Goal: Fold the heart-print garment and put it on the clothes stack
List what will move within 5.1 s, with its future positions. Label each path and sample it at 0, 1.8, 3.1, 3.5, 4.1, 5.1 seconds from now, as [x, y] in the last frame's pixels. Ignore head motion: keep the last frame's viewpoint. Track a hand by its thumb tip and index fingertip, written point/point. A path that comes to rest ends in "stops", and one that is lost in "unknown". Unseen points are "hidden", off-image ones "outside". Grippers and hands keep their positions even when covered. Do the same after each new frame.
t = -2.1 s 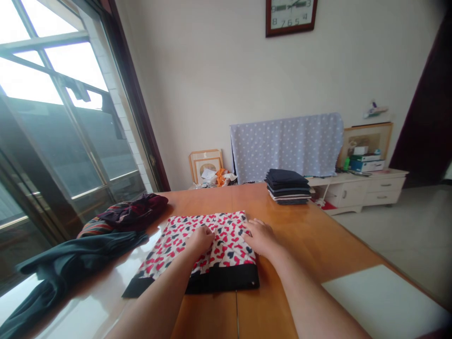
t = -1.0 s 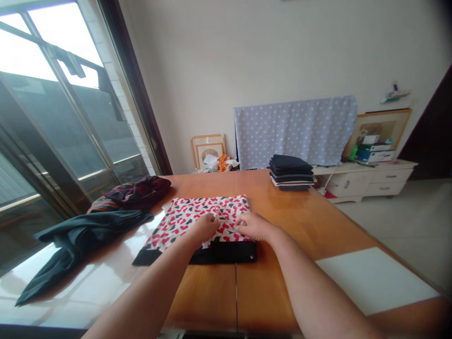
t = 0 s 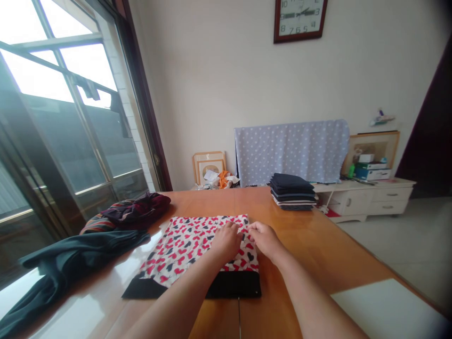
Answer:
heart-print garment with black hem: [199, 254] [206, 259] [209, 257] [209, 257] [229, 257] [229, 257]
left hand: [241, 233]/[241, 228] [228, 224]/[222, 219] [176, 240]/[168, 242] [181, 236]/[179, 235] unknown
right hand: [250, 231]/[247, 234] [253, 226]/[253, 232] [252, 231]/[249, 236] [252, 229]/[250, 233] [250, 227]/[247, 231] [249, 247]/[250, 240]

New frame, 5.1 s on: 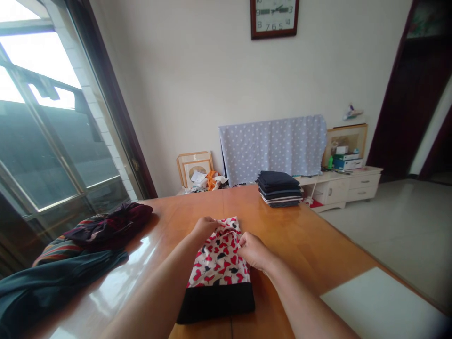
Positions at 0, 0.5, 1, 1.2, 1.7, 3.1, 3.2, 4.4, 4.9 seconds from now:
left hand: [222, 222]/[218, 227] [200, 216]/[200, 215] [205, 221]/[204, 224] [205, 221]/[202, 224] [203, 222]/[202, 220] [209, 277]/[203, 280] [209, 280]/[201, 283] [214, 268]/[214, 253] [213, 273]/[213, 252]
right hand: [240, 254]/[240, 247] [242, 253]/[243, 248] [241, 257]/[237, 250] [242, 259]/[237, 254] [241, 261]/[237, 257] [240, 273]/[235, 264] [243, 276]/[238, 269] [239, 226]/[240, 226] [236, 221]/[237, 222]

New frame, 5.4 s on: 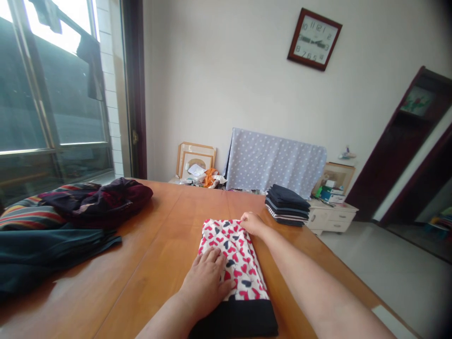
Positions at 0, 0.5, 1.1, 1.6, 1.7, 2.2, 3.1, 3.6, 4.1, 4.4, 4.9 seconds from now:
left hand: [234, 283]/[230, 259] [234, 282]/[229, 258] [235, 287]/[235, 267] [236, 287]/[235, 266] [236, 288]/[236, 267] [231, 277]/[229, 255] [228, 277]/[228, 256] [231, 279]/[228, 255] [233, 280]/[230, 257] [215, 247]/[213, 240] [220, 258]/[224, 257]
right hand: [242, 225]/[243, 224] [242, 227]/[246, 226] [215, 225]/[215, 225] [238, 228]/[238, 230] [240, 230]/[240, 231] [236, 266]/[234, 246] [249, 301]/[248, 266] [260, 311]/[256, 276] [262, 315]/[254, 282] [270, 297]/[263, 277] [257, 249]/[251, 248]

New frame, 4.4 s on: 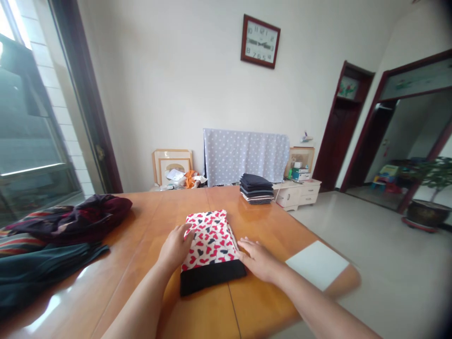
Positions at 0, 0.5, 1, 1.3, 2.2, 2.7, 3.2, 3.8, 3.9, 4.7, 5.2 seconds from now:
heart-print garment with black hem: [210, 249] [210, 249] [210, 249] [210, 249] [210, 249] [210, 249] [210, 247] [205, 260] [205, 261] [209, 262] [212, 262]
left hand: [194, 231]/[193, 228] [199, 238]/[202, 237] [211, 254]/[212, 249] [211, 254]/[213, 247] [211, 254]/[213, 246] [211, 257]/[212, 243] [211, 259]/[211, 241] [177, 242]/[177, 245] [179, 242]/[179, 246] [190, 237]/[189, 242] [192, 227]/[191, 231]
right hand: [237, 254]/[235, 244] [228, 226]/[225, 227] [213, 219]/[209, 213] [210, 221]/[209, 216] [224, 212]/[226, 210] [210, 220]/[209, 213] [210, 219]/[211, 217] [226, 256]/[220, 254] [228, 266]/[220, 263] [248, 275]/[230, 264] [249, 283]/[240, 253]

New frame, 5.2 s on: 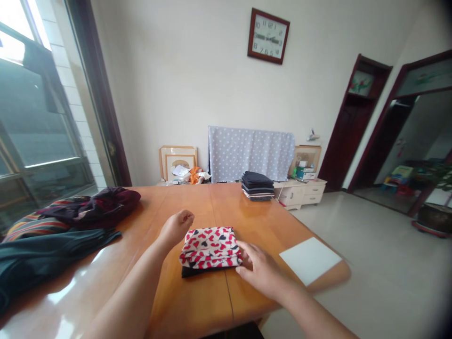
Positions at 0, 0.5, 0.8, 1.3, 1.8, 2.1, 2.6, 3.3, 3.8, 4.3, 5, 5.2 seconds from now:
left hand: [194, 218]/[193, 222] [193, 270]/[194, 251] [189, 258]/[192, 257] [186, 272]/[188, 275] [204, 238]/[203, 245] [214, 247]/[211, 235] [213, 254]/[212, 242] [214, 252]/[207, 239] [213, 253]/[208, 240] [210, 248]/[206, 236] [174, 245]/[173, 244] [176, 245]/[175, 244]
right hand: [243, 269]/[237, 243] [239, 253]/[234, 252] [237, 248]/[233, 248] [244, 260]/[236, 257] [241, 231]/[238, 236] [218, 227]/[218, 219] [217, 242]/[222, 229] [218, 244]/[222, 231] [207, 239]/[211, 231] [218, 234]/[216, 232] [246, 245]/[243, 239] [246, 246]/[242, 241]

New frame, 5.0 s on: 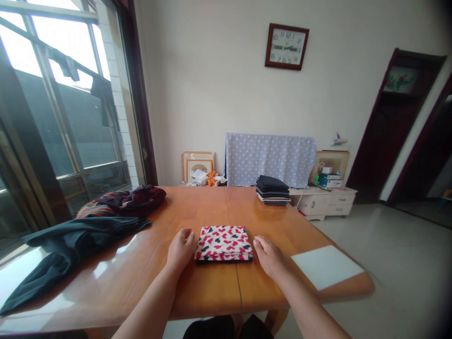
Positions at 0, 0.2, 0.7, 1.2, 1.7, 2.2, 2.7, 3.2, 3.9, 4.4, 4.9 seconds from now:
left hand: [193, 234]/[192, 233] [194, 235]/[193, 234] [196, 235]/[194, 234] [199, 235]/[196, 235] [203, 240]/[200, 238] [208, 237]/[207, 234] [236, 261]/[241, 238] [232, 236]/[232, 235] [241, 249]/[244, 240] [241, 255]/[243, 240] [241, 257]/[243, 241]
right hand: [256, 242]/[254, 237] [257, 243]/[253, 238] [257, 244]/[252, 244] [257, 245]/[252, 245] [255, 246]/[251, 245] [257, 246]/[252, 245] [258, 245]/[256, 250] [258, 244]/[257, 250] [261, 245]/[256, 247] [262, 246]/[254, 240] [252, 256]/[245, 245]

